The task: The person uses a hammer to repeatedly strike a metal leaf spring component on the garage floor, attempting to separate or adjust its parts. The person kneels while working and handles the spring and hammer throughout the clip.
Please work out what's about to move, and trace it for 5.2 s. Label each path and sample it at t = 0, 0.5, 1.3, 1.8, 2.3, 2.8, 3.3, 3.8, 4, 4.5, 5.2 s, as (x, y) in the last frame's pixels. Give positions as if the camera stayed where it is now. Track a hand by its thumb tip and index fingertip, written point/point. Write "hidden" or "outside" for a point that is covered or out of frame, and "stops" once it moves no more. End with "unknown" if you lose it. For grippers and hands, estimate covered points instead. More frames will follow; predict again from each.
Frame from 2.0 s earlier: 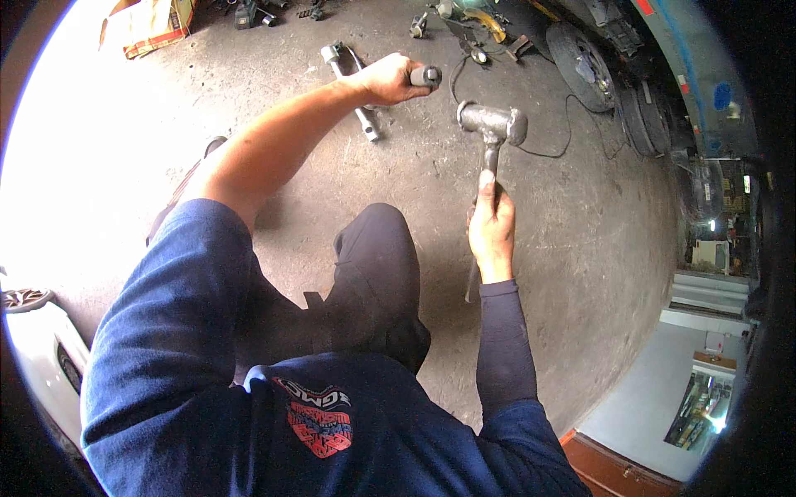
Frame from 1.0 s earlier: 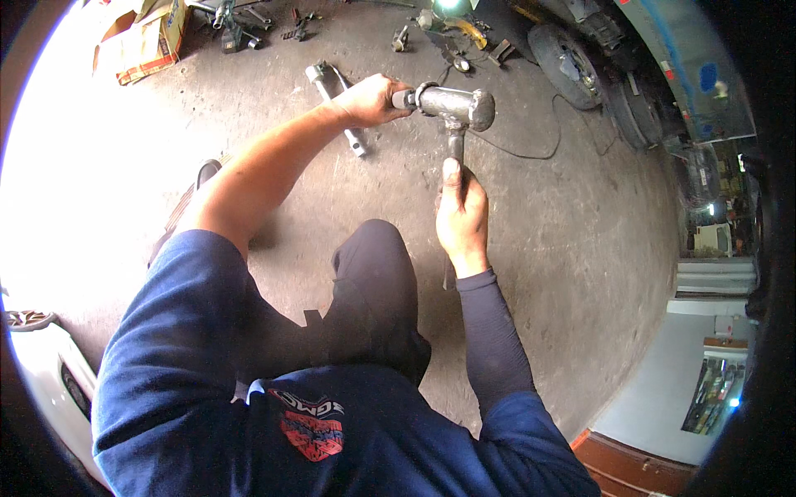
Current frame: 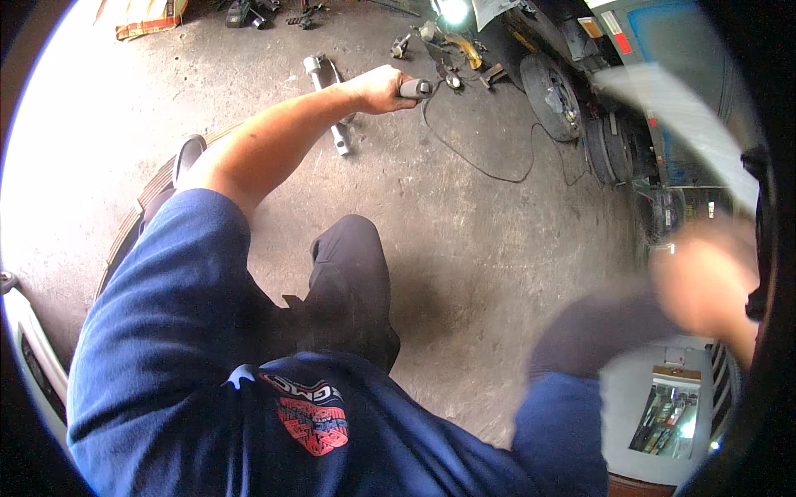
steel sledge hammer: (709, 143) (453, 238) (371, 291) (404, 259) (431, 203) (391, 162) (398, 153) (394, 150) (392, 149) stops
long pry bar with black handle: (414, 89) (408, 88) (279, 86) (297, 182) stops
curved rusty leaf spring: (149, 193) (149, 193) (149, 193) (149, 193) (238, 114) (237, 121) (229, 128) (228, 128) (226, 131) (228, 133) (198, 139)
small worn metal bushing: hidden hidden hidden hidden hidden (347, 116) (347, 116) (346, 125) (351, 125) (409, 114) (409, 114)
left hand: (412, 106)/(406, 96) (415, 102)/(400, 93) (271, 17)/(259, 31) (243, 177)/(241, 199) (241, 141)/(236, 131) (240, 147)/(230, 138) (236, 148)/(228, 139) (239, 147)/(232, 135) (238, 148)/(231, 137) (241, 145)/(232, 135) (205, 207)/(189, 195)
right hand: (702, 191)/(666, 152) (449, 237)/(442, 263) (367, 302)/(375, 303) (408, 263)/(414, 254) (434, 209)/(444, 216) (392, 168)/(400, 167) (392, 156)/(405, 149) (339, 138)/(352, 128) (344, 137)/(357, 125) (365, 114)/(374, 111) (330, 106)/(337, 98)

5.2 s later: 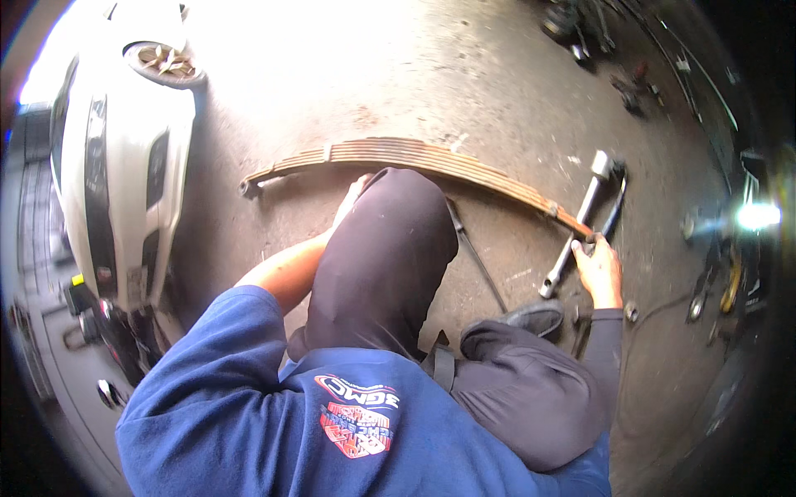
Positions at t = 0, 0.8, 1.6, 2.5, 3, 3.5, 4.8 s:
curved rusty leaf spring: (417, 154) (361, 157) (372, 151) (366, 182) (384, 186) (370, 188) (294, 143)
left hand: (386, 210)/(382, 185) (304, 261)/(296, 256) (306, 154)/(319, 174) (277, 197)/(284, 201) (270, 204)/(278, 208) (279, 229)/(287, 233) (287, 319)/(289, 318)
right hand: (575, 244)/(591, 237) (400, 122)/(403, 95) (412, 173)/(412, 128) (378, 202)/(376, 166) (522, 231)/(531, 201) (519, 199)/(522, 182) (579, 187)/(601, 194)

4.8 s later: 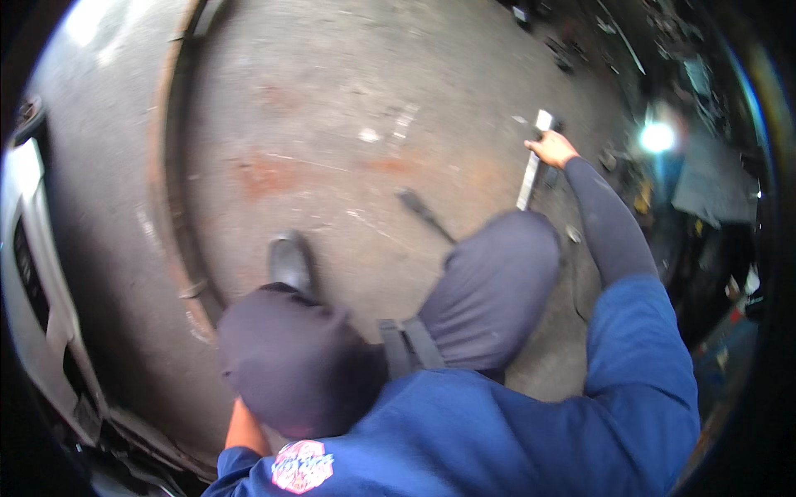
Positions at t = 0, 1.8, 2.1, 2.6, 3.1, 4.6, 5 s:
curved rusty leaf spring: (168, 162) (448, 123) (429, 97) (386, 140) (384, 141) (399, 109) (417, 115)
left hand: (253, 368)/(252, 364) (477, 158)/(491, 111) (464, 130)/(472, 89) (436, 186)/(451, 156) (427, 182)/(437, 162) (447, 147)/(458, 138) (460, 155)/(468, 140)
right hand: (526, 144)/(543, 147) (567, 223)/(565, 223) (574, 234)/(574, 232) (567, 310)/(581, 297) (538, 267)/(547, 257) (543, 221)/(543, 218) (494, 227)/(506, 222)

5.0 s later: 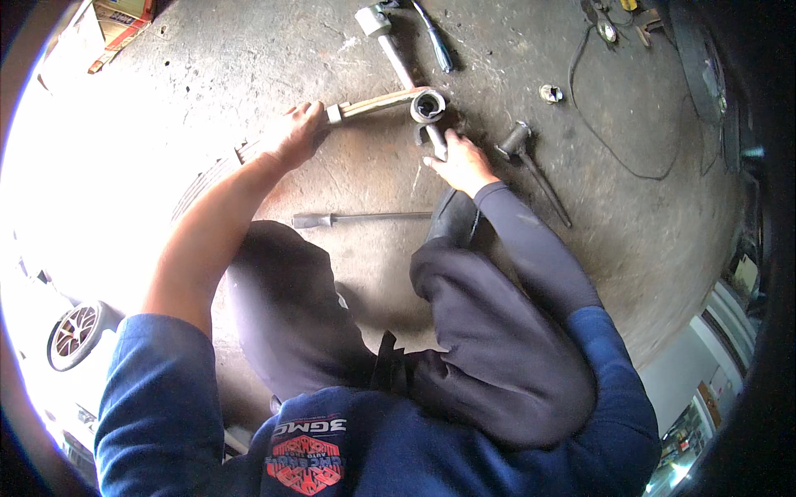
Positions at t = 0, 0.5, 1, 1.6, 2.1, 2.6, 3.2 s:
steel sledge hammer: (532, 165) (532, 165) (532, 165) (532, 172) (533, 171) (539, 175) (551, 218)
long pry bar with black handle: (396, 216) (396, 216) (396, 216) (396, 216) (298, 204) (373, 175) (470, 144)
silver tubular lug wrench: (408, 84) (389, 102) (391, 121) stops
left hand: (324, 131)/(319, 113) (326, 134)/(320, 122) (328, 137)/(323, 121) (304, 212)/(303, 200) (182, 100)/(208, 59) unknown
right hand: (430, 161)/(448, 143) (380, 181)/(400, 150) (505, 181)/(520, 165) (536, 175)/(550, 162) (534, 176)/(541, 165) (533, 176)/(540, 163) (528, 200)/(539, 205)

